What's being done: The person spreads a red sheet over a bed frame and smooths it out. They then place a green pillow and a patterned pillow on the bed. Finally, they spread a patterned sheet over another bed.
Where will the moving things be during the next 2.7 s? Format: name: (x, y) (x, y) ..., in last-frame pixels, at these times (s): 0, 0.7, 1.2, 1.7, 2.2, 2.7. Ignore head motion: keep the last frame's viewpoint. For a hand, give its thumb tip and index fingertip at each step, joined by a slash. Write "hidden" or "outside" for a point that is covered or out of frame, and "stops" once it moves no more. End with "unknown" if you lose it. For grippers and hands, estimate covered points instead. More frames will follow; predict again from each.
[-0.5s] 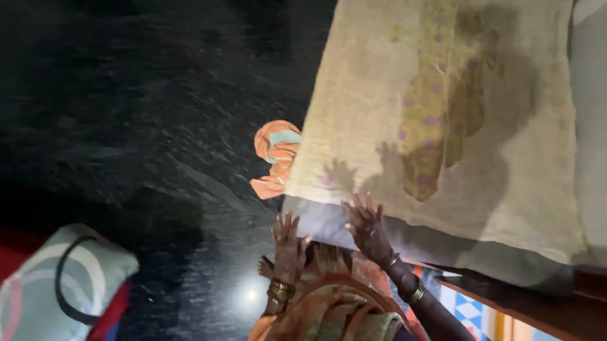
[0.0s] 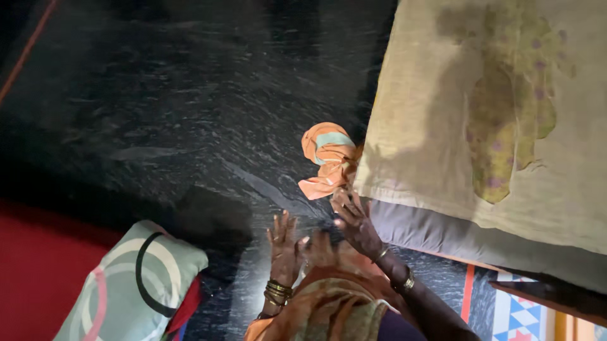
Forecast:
left hand: (306, 239)/(296, 217) (261, 166)/(253, 144) (231, 89)/(223, 72) (197, 15)/outside outside outside
right hand: (343, 224)/(335, 205) (302, 153)/(300, 134) (276, 82)/(276, 63) (247, 15)/(250, 1) outside outside

